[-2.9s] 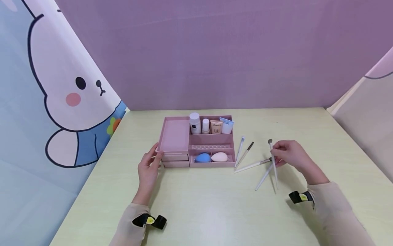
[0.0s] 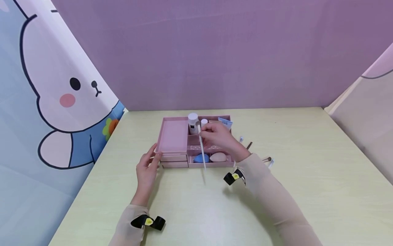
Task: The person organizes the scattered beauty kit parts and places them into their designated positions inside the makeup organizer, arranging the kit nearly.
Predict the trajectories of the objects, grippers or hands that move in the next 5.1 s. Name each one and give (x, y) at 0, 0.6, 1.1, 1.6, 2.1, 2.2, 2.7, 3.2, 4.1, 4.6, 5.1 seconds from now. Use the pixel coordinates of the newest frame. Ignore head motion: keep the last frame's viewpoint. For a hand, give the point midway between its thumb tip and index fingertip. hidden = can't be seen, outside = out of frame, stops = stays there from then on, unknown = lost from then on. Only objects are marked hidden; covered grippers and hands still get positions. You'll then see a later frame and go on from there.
white makeup brush with gray bristles: (202, 146) (187, 139) (178, 132) (173, 129) (168, 127) (168, 128) (166, 133) (166, 136) stops
right hand: (198, 134) (184, 127) (176, 120) (172, 116) (169, 116) (168, 117) (166, 124) (165, 128) (166, 123) (178, 128) (193, 138)

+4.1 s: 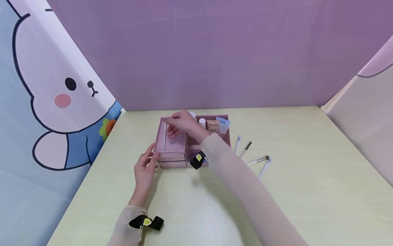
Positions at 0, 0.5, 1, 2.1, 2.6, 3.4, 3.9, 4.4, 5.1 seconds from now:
light blue makeup brush: (262, 174) (262, 174) (262, 174) (262, 174) (262, 174) (262, 174) (263, 176) (270, 177) (269, 173)
right hand: (164, 123) (176, 128) (191, 138) (232, 156) (250, 163) (264, 173) (264, 173) (266, 171) (266, 166)

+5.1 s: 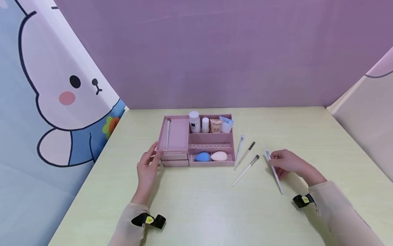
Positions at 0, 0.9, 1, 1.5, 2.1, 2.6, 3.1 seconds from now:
light blue makeup brush: (274, 172) (256, 165) (254, 165) (241, 162) (228, 161) (217, 161) (204, 158)
right hand: (270, 166) (252, 158) (250, 158) (237, 156) (225, 155) (212, 156) (199, 152)

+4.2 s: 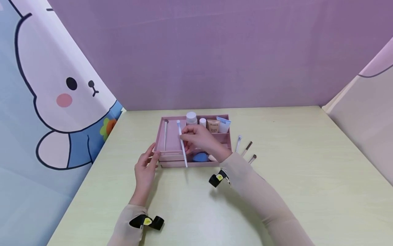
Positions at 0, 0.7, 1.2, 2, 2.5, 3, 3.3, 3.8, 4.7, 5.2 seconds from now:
light blue makeup brush: (182, 143) (176, 135) (172, 132) (170, 133) stops
right hand: (179, 137) (173, 129) (170, 127) (167, 131) (167, 132) (167, 129) (170, 127) (177, 130) (212, 138) (227, 145)

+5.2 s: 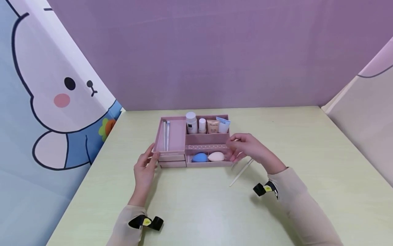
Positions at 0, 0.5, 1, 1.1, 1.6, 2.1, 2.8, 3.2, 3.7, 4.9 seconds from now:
white makeup brush with brown bristles: (243, 170) (243, 170) (243, 170) (243, 170) (245, 171) (252, 172) (253, 171) (252, 168) (245, 163) (218, 158)
right hand: (226, 146) (240, 155) (246, 164) (247, 165) (246, 163) (244, 163) (247, 160) (246, 156) (240, 151) (212, 146)

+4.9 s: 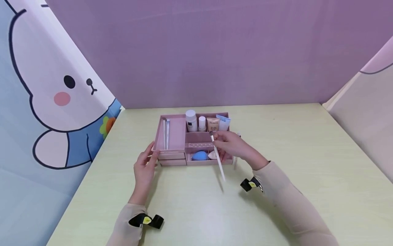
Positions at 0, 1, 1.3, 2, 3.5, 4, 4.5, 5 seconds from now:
white makeup brush with brown bristles: (218, 156) (200, 153) (193, 147) (182, 137) (172, 127) (171, 129) (169, 132) (170, 134)
right hand: (212, 144) (193, 138) (187, 134) (177, 123) (170, 114) (170, 119) (168, 124) (168, 124)

